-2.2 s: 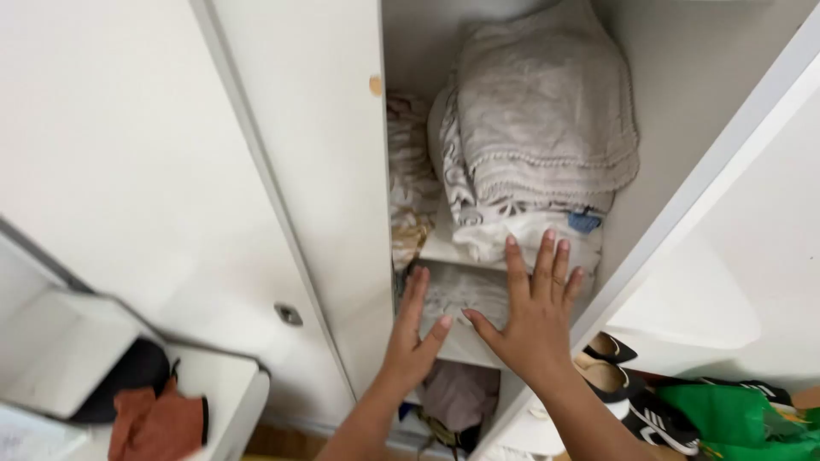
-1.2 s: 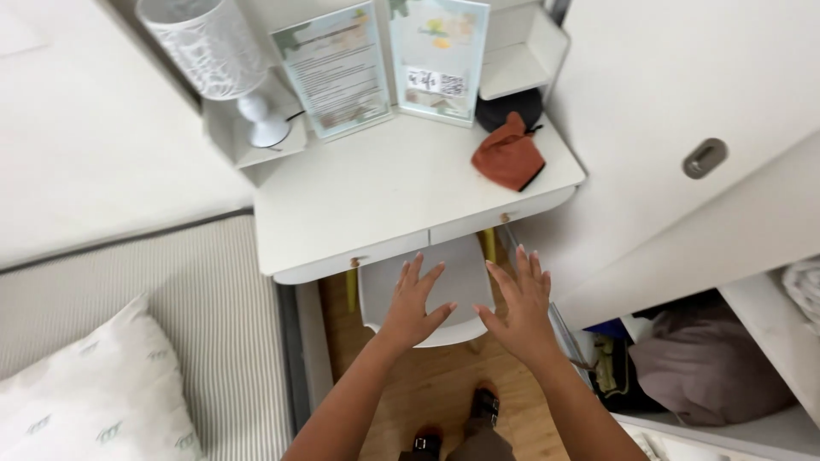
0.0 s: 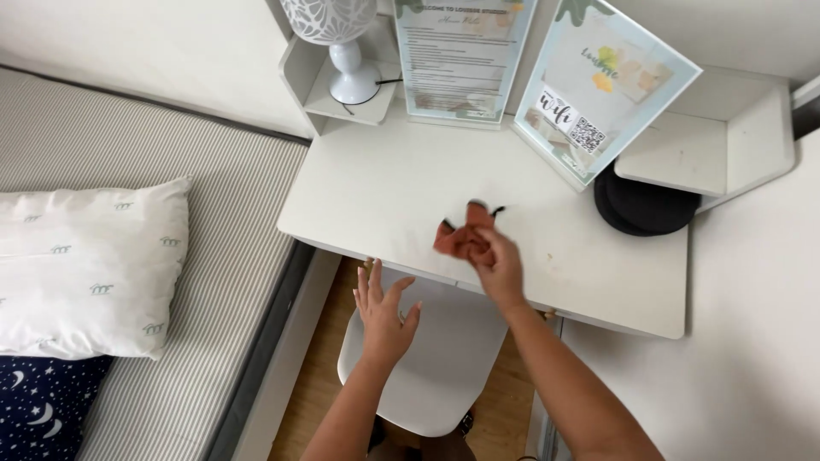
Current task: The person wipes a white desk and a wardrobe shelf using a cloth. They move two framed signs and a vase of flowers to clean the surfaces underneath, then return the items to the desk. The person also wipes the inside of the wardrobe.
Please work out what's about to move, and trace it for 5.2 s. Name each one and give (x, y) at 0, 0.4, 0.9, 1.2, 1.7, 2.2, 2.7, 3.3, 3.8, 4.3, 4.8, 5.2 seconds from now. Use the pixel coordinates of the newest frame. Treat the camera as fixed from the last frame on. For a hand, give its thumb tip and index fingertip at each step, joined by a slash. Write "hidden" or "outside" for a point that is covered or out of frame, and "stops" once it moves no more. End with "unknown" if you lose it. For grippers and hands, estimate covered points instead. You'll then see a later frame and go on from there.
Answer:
orange cloth with black trim: (465, 236) (541, 230) (349, 226) (463, 245) (473, 239) (557, 268) (598, 255) (659, 285) (574, 276) (502, 191) (420, 215) (575, 250)
left hand: (418, 307)/(412, 283) (363, 284)/(352, 253) (332, 263)/(323, 233) (358, 264)/(352, 235) (431, 259)/(432, 224) (506, 260)/(506, 226) (584, 262)/(582, 226) (613, 226)/(585, 215) (588, 220)/(561, 200) (449, 229)/(438, 203) (470, 211)/(470, 172) (575, 103)/(641, 46)
right hand: (473, 261)/(482, 232) (538, 251)/(560, 203) (359, 259)/(352, 225) (459, 272)/(467, 243) (450, 253)/(463, 238) (530, 286)/(569, 264) (551, 271)/(591, 255) (627, 303)/(667, 292) (559, 305)/(568, 265) (482, 230)/(499, 180) (433, 240)/(424, 206) (553, 277)/(575, 246)

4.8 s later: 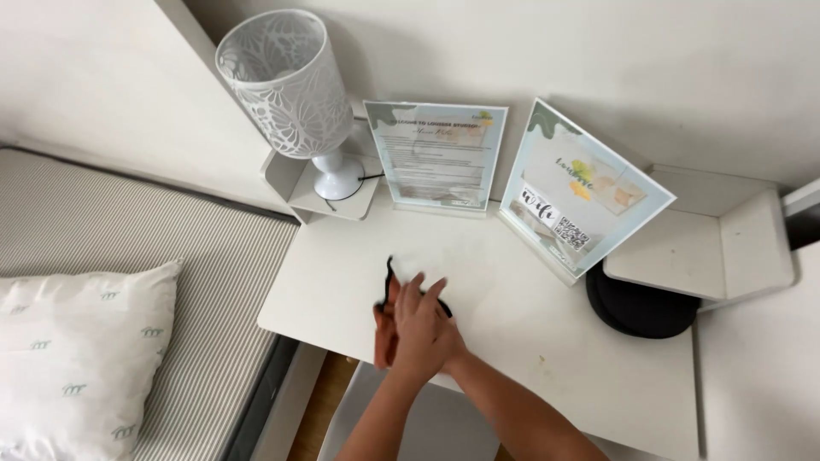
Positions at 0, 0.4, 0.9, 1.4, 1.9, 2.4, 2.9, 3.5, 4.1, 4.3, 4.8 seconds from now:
orange cloth with black trim: (395, 320) (559, 359) (628, 284) (610, 291) (568, 299) (392, 350) (393, 265) (415, 319) (497, 331) (509, 331) (432, 354)
wifi QR code sign in acrylic stand: (577, 192) (577, 192) (548, 216) (569, 261) (494, 328) (416, 323) (403, 365) (393, 302) (407, 305) (427, 320) (412, 343)
left hand: (444, 323)/(443, 282) (548, 216)/(612, 168) (564, 201)/(577, 197) (574, 239)/(606, 177) (424, 325)/(431, 310) (364, 327)/(375, 317) (368, 335)/(385, 323) (345, 314)/(364, 299) (349, 315)/(370, 299) (359, 321)/(375, 308) (342, 267)/(383, 268)
right hand: (412, 338)/(402, 303) (542, 382)/(564, 348) (596, 288)/(662, 268) (600, 275)/(632, 248) (563, 291)/(595, 281) (390, 393)/(390, 350) (369, 295)/(394, 249) (398, 340)/(425, 304) (481, 337)/(519, 319) (486, 331)/(488, 314) (427, 391)/(428, 359)

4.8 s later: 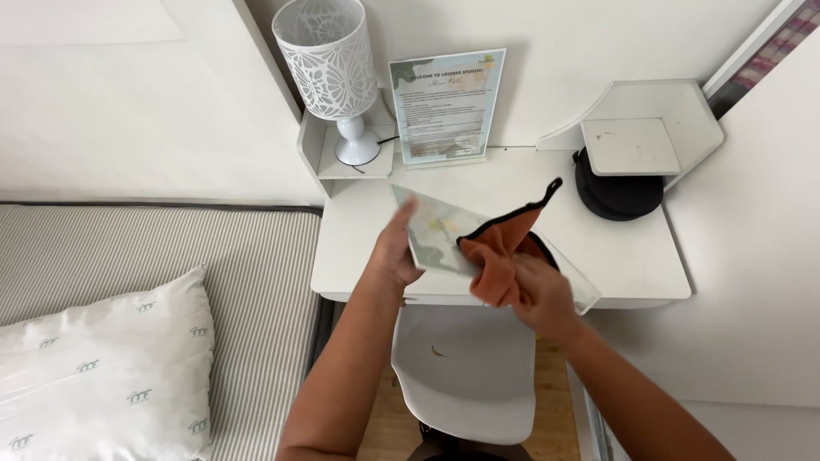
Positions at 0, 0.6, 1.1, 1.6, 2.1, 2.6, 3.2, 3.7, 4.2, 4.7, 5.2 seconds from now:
orange cloth with black trim: (504, 256) (510, 215) (475, 188) (528, 236) (589, 227) (609, 179) (620, 163) (644, 184) (525, 64) (463, 81) (473, 110)
wifi QR code sign in acrylic stand: (487, 248) (466, 253) (478, 259) (481, 233) (554, 163) (575, 135) (592, 109) (577, 101) stops
welcome text sign in acrylic stand: (445, 109) (445, 109) (445, 109) (445, 109) (445, 109) (445, 109) (445, 109) (445, 109) (445, 109) (441, 121) (449, 144)
left hand: (410, 201)/(437, 204) (425, 288)/(434, 236) (437, 290)/(448, 235) (462, 263)/(455, 210) (562, 157)/(502, 145) (547, 117)/(497, 116) (520, 137)/(515, 109) (488, 196)/(474, 181) (443, 173)/(429, 146) (409, 187)/(398, 154) (426, 194)/(385, 162)
right hand: (506, 289)/(502, 260) (482, 216)/(499, 195) (461, 207)/(463, 184) (517, 249)/(534, 226) (577, 228)/(584, 213) (597, 171)/(605, 162) (611, 157)/(622, 145) (628, 189)/(665, 172) (502, 98)/(524, 53) (456, 94)/(448, 70) (473, 112)/(459, 102)

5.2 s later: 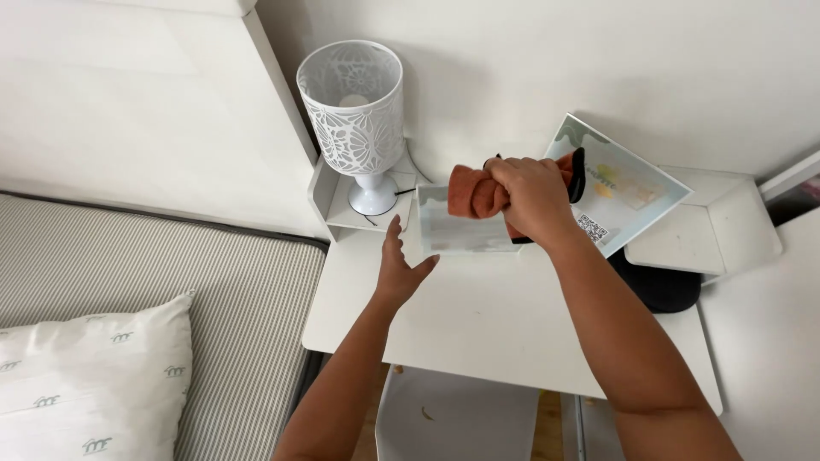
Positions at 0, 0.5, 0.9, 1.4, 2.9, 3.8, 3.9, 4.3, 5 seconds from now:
orange cloth with black trim: (506, 191) (513, 190) (501, 224) (504, 280) (568, 320) (585, 365) (578, 356) (526, 329) (531, 285)
welcome text sign in acrylic stand: (471, 218) (484, 273) (506, 285) (508, 312) (473, 303) (485, 316) (479, 305) (490, 321) (479, 307)
left hand: (437, 259)/(397, 216) (447, 279)/(457, 276) (469, 305)/(478, 298) (472, 337)/(483, 327) (434, 331)/(440, 318) (429, 334)/(432, 302) (431, 353)/(432, 305) (467, 398)/(454, 320) (477, 398)/(459, 321)
right hand: (505, 193)/(491, 180) (470, 214)/(489, 169) (483, 261)/(486, 225) (479, 308)/(479, 277) (560, 325)/(549, 303) (561, 377)/(569, 364) (559, 374)/(566, 354) (520, 345)/(508, 332) (520, 295)/(519, 276)

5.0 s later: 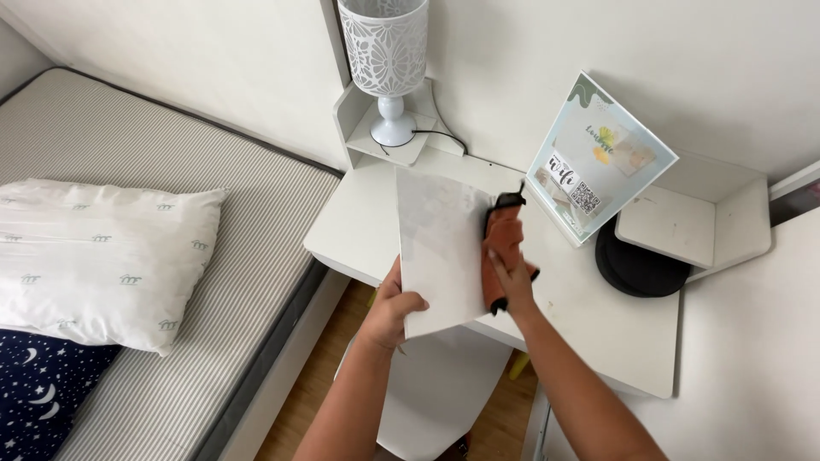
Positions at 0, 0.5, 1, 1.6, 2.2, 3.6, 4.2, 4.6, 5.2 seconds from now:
orange cloth with black trim: (505, 250) (494, 276) (513, 239) (512, 203) (462, 246) (502, 320) (605, 367) (430, 298) (415, 247)
welcome text sign in acrylic stand: (448, 250) (441, 215) (468, 183) (463, 172) (458, 173) (475, 146) stops
left hand: (419, 304)/(423, 246) (458, 238)/(421, 200) (501, 169)/(442, 174) (417, 230)/(408, 207) (425, 219)/(407, 219) (444, 265)/(427, 238) (458, 308)/(446, 276) (402, 310)/(390, 281) (325, 285)/(308, 262)
right hand: (491, 253)/(497, 242) (480, 297)/(493, 269) (512, 222)/(523, 207) (507, 188)/(520, 179) (446, 256)/(462, 233) (490, 343)/(502, 302) (583, 370)/(600, 371) (414, 322)/(419, 292) (391, 270)/(417, 228)

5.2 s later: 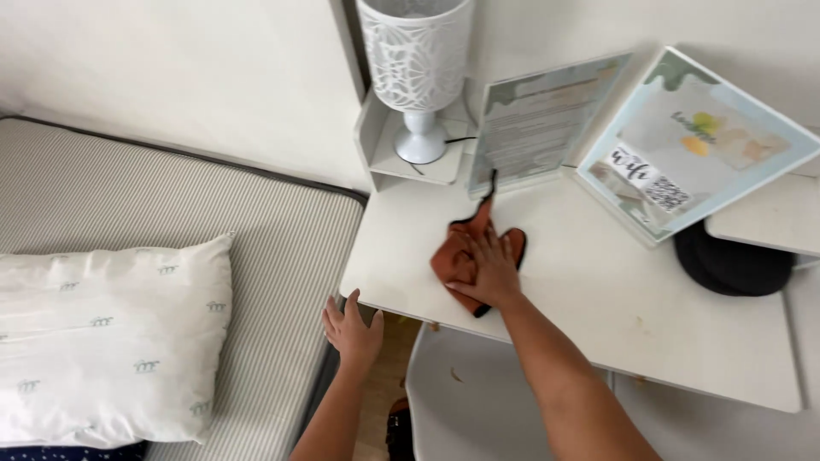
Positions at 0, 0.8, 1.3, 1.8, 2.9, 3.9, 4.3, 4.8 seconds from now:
orange cloth with black trim: (474, 259) (434, 308) (700, 359) (750, 236) (724, 209) (730, 409) outside outside
left hand: (380, 317)/(356, 294) (413, 301)/(405, 295) (576, 332)/(577, 316) (684, 333)/(687, 301) (664, 332)/(661, 301) (661, 364)/(637, 370) (635, 454)/(653, 433) outside
right hand: (451, 289)/(472, 235) (422, 332)/(417, 312) (703, 379)/(736, 350) (720, 231)/(744, 207) (722, 195)/(724, 192) (744, 408)/(745, 381) outside outside

